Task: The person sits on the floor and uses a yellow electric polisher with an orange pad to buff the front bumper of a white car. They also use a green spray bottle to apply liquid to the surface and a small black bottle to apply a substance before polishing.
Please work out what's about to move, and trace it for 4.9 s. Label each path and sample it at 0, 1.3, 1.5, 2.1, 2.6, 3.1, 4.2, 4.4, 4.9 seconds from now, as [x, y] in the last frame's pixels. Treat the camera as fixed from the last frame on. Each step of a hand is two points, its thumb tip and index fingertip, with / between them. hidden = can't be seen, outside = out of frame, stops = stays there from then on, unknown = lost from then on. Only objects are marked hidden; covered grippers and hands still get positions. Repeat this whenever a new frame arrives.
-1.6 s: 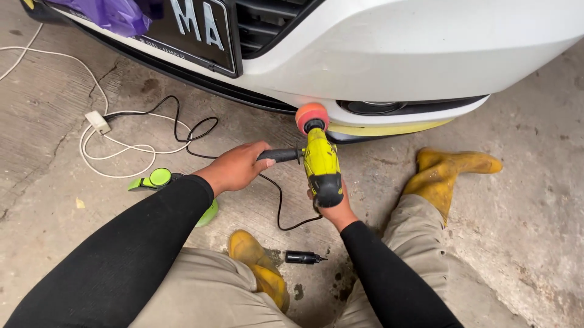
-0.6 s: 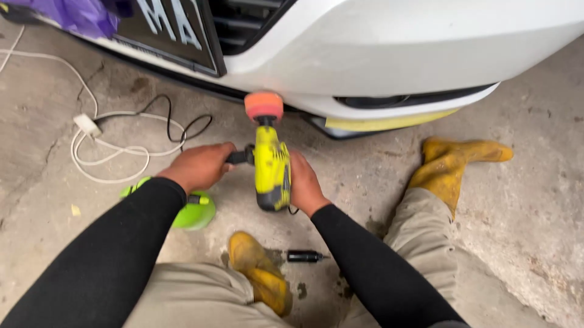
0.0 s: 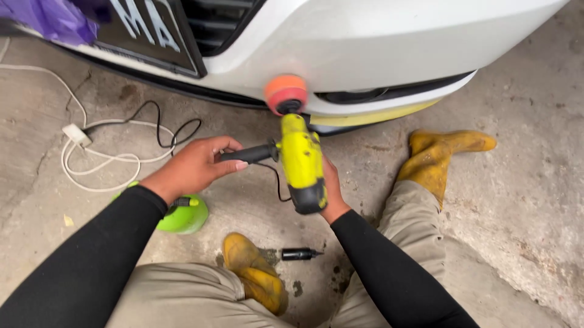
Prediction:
yellow electric polisher with orange pad: [300, 157] [346, 181] [341, 182] [319, 157] [303, 151] [256, 150] [249, 137] [259, 130] [317, 95]
left hand: [239, 168]/[239, 150] [300, 256]/[320, 196] [296, 257]/[318, 195] [261, 157]/[260, 145] [244, 136]/[240, 137] [201, 131]/[200, 135] [194, 130]/[193, 143] [198, 121]/[199, 136] [232, 88]/[230, 101]
right hand: [309, 153]/[297, 149] [341, 187]/[311, 196] [331, 187]/[307, 200] [290, 176]/[296, 178] [283, 165]/[290, 151] [247, 168]/[262, 144] [242, 172]/[265, 134] [248, 168]/[274, 127] [292, 148]/[312, 100]

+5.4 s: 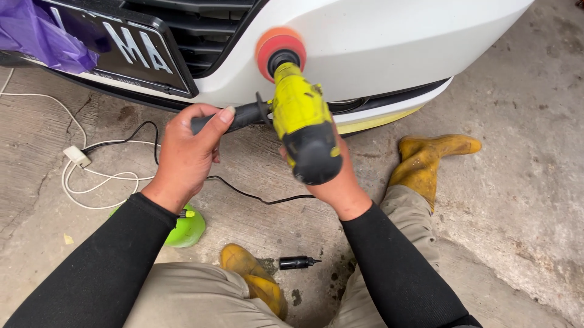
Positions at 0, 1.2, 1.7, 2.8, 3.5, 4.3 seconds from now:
yellow electric polisher with orange pad: [298, 108] [326, 142] [261, 147] [273, 157] [205, 151] [171, 125]
left hand: [231, 110]/[226, 120] [270, 140]/[259, 144] [219, 139]/[213, 148] [235, 152]/[225, 161] [183, 140]/[187, 150] [178, 138]/[180, 146]
right hand: [283, 151]/[295, 118] [308, 161]/[321, 129] [257, 174]/[276, 133] [271, 179]/[286, 147] [213, 197]/[228, 144] [173, 170]/[202, 122]

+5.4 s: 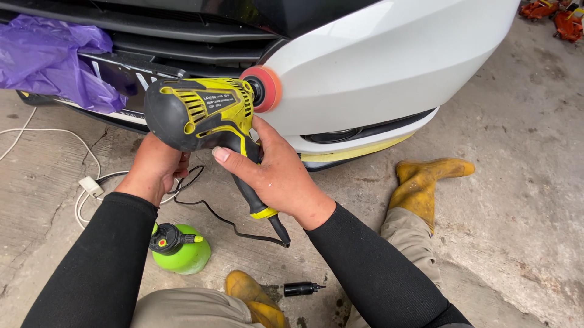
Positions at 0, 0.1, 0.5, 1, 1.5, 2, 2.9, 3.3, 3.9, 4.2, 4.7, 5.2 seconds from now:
yellow electric polisher with orange pad: [212, 108] [215, 103] [242, 79] [242, 84] [199, 144] [189, 160] [249, 160] [293, 134] [248, 187] [226, 189] [215, 194] [257, 194]
left hand: [191, 125]/[189, 139] [192, 119]/[189, 134] [201, 91]/[198, 120] [193, 88]/[196, 127] [186, 149]/[190, 167] [186, 163]/[191, 182] [206, 157]/[207, 176] [228, 141]/[228, 151] [218, 191]/[221, 194] [207, 196]/[213, 194] [210, 205]/[216, 201] [234, 199]/[240, 196]
right hand: [215, 150]/[239, 114] [222, 144]/[243, 112] [251, 123]/[263, 99] [247, 137]/[253, 109] [206, 185]/[228, 141] [200, 197]/[218, 155] [267, 209]/[266, 153] [298, 185]/[294, 148] [256, 212]/[261, 170] [250, 208]/[243, 167] [241, 213]/[239, 171] [280, 211]/[271, 170]

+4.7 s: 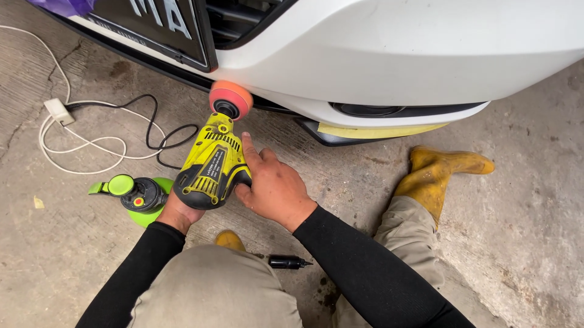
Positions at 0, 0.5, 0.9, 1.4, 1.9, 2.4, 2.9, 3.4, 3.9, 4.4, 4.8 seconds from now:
yellow electric polisher with orange pad: [213, 155] [263, 164] [273, 167] [239, 161] [244, 163] [291, 173] [294, 174] [252, 167] [314, 171] [232, 163] [293, 167]
left hand: [203, 164]/[211, 159] [234, 163]/[240, 160] [242, 163]/[246, 163] [210, 163]/[216, 159] [216, 163]/[221, 159] [259, 170]/[261, 172] [260, 171]/[262, 173] [221, 163]/[224, 160] [266, 165]/[265, 163] [196, 162]/[202, 158] [247, 164]/[249, 165]
right hand: [244, 189]/[249, 135] [289, 192]/[288, 140] [297, 191]/[296, 142] [274, 185]/[265, 135] [281, 187]/[271, 137] [313, 193]/[311, 150] [311, 191]/[314, 150] [287, 188]/[278, 139] [320, 188]/[331, 149] [272, 192]/[266, 134] [309, 192]/[316, 146]

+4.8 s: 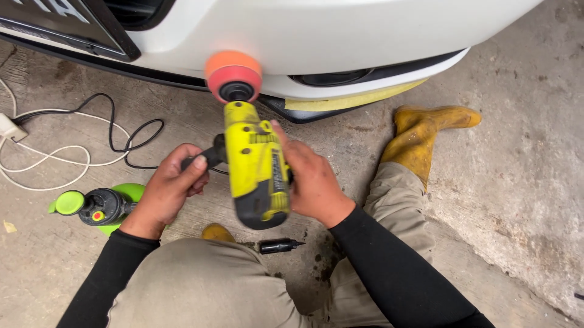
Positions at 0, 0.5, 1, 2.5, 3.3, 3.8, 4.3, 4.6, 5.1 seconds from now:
yellow electric polisher with orange pad: [253, 155] [272, 151] [288, 152] [307, 155] [287, 163] [299, 153] [298, 147] [287, 147] [253, 155]
left hand: [201, 158]/[205, 158] [221, 156]/[221, 159] [233, 170]/[232, 178] [248, 175]/[245, 171] [230, 186]/[229, 177] [242, 181]/[240, 182] [238, 174]/[236, 172] [230, 178]/[227, 175] [206, 189]/[207, 184]
right hand: [275, 180]/[273, 130] [286, 172]/[290, 133] [288, 189]/[292, 154] [303, 176]/[307, 151] [292, 176]/[294, 152] [299, 181]/[299, 160] [290, 173]/[288, 149] [281, 176]/[279, 147] [263, 185]/[263, 145]

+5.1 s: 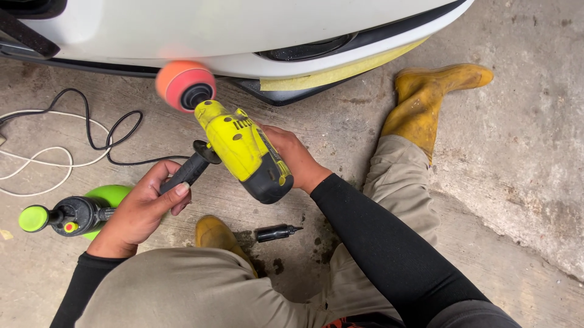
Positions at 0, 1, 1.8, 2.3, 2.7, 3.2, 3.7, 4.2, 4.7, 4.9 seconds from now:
yellow electric polisher with orange pad: [235, 144] [226, 153] [221, 156] [250, 151] [247, 153] [190, 148] [210, 149] [255, 175] [251, 179] [251, 179]
left hand: [186, 187]/[188, 180] [223, 171]/[222, 173] [174, 164]/[181, 164] [199, 163]/[203, 166] [191, 165]/[194, 167] [135, 166]/[142, 162] [147, 163]/[157, 159] [163, 66]/[171, 71] [161, 56]/[169, 59] [159, 57]/[168, 59]
right hand: [250, 177]/[246, 132] [285, 175]/[279, 148] [245, 161]/[238, 124] [262, 165]/[263, 128] [252, 176]/[255, 139] [218, 155]/[206, 115] [231, 168]/[224, 129] [265, 200]/[259, 172] [262, 203]/[256, 179] [262, 204]/[256, 177]

